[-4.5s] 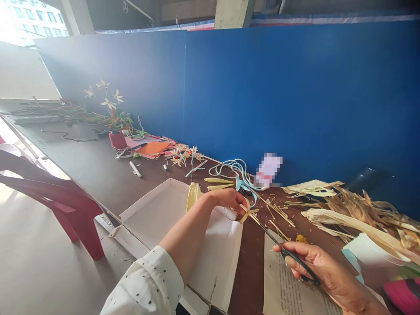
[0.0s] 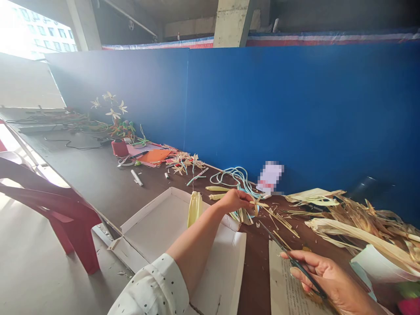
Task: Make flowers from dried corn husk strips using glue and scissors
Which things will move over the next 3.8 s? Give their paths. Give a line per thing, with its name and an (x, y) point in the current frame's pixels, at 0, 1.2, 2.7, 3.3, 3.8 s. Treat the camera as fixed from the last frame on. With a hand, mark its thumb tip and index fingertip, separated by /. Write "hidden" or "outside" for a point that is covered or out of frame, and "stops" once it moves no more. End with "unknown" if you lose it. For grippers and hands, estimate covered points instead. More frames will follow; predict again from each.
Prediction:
black-handled scissors: (290, 257) (295, 234) hidden (299, 245) (298, 244)
small corn husk flower: (257, 206) (266, 201) (265, 210) stops
left hand: (256, 207)/(254, 205) (269, 203)/(263, 203) (262, 214)/(262, 213) stops
right hand: (289, 266)/(280, 257) (289, 241)/(288, 229) unknown

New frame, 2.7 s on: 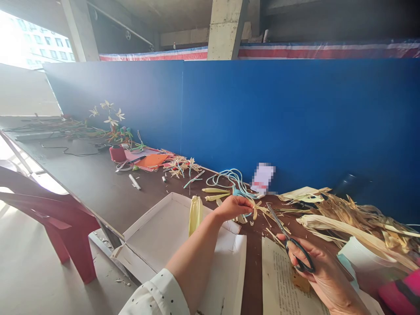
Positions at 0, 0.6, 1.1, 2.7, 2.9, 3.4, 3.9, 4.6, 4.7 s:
black-handled scissors: hidden (287, 239) (287, 238) (283, 229) stops
small corn husk flower: (257, 208) (257, 208) (258, 209) (265, 208) stops
left hand: (254, 211)/(255, 211) (255, 212)/(255, 210) (256, 213)/(256, 211) (266, 211)/(262, 211) (265, 210)/(263, 211) (262, 209)/(261, 209) (261, 210)/(262, 209) stops

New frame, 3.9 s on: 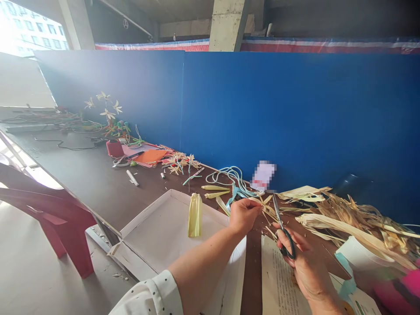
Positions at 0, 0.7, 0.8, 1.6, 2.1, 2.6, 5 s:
right hand: (279, 231)/(275, 224) (278, 233)/(275, 225) (278, 233)/(275, 224) (280, 235)/(276, 225) (279, 235)/(276, 224) (279, 234)/(277, 224) (289, 219)/(284, 220)

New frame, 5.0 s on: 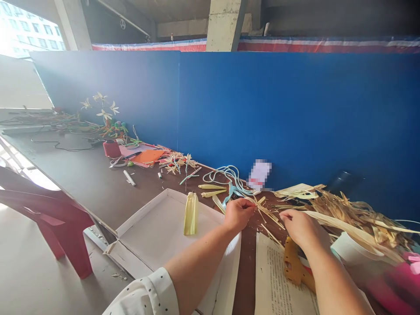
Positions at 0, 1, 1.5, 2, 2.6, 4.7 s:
thin pale stick: hidden (276, 192) (265, 197) stops
right hand: (283, 216)/(279, 217) (278, 199)/(276, 201) (268, 207)/(268, 199) (265, 205)/(262, 205) (264, 200)/(262, 212) (265, 207)/(265, 214)

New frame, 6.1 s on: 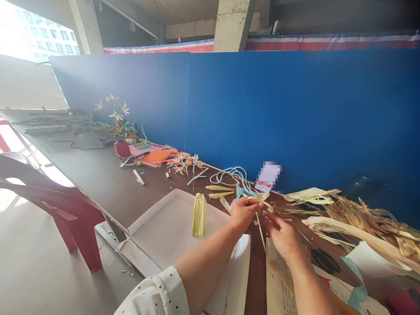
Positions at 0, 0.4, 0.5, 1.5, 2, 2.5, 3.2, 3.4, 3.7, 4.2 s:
small corn husk flower: (263, 202) (271, 210) (271, 211) (272, 212) (267, 204) (267, 203) (272, 205) stops
left hand: (264, 203)/(261, 204) (268, 212)/(268, 213) (269, 214)/(269, 214) (270, 213)/(271, 214) (269, 208)/(263, 210) (270, 208)/(266, 208) (274, 209)/(272, 205) (274, 210)/(271, 207) (273, 209)/(268, 209) (272, 208)/(265, 211)
right hand: (263, 219)/(264, 213) (284, 207)/(280, 204) (281, 208)/(279, 207) (278, 210)/(278, 212) (283, 209)/(283, 209) (265, 211)/(265, 213) (269, 212)/(268, 212) (268, 213)/(265, 211) stops

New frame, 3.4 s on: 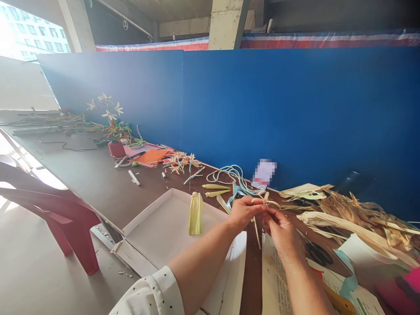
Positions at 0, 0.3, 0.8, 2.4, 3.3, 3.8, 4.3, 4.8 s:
small corn husk flower: (267, 200) (267, 203) (266, 203) (268, 202) (277, 204) (273, 204) stops
left hand: (268, 206)/(266, 204) (267, 206)/(263, 206) (266, 204)/(260, 207) (269, 205)/(267, 205) (257, 192)/(261, 202) (271, 206)/(266, 214) stops
right hand: (263, 210)/(260, 208) (261, 211)/(259, 205) (261, 211)/(258, 206) (267, 207)/(268, 202) (277, 207)/(278, 207) (274, 209)/(272, 207) stops

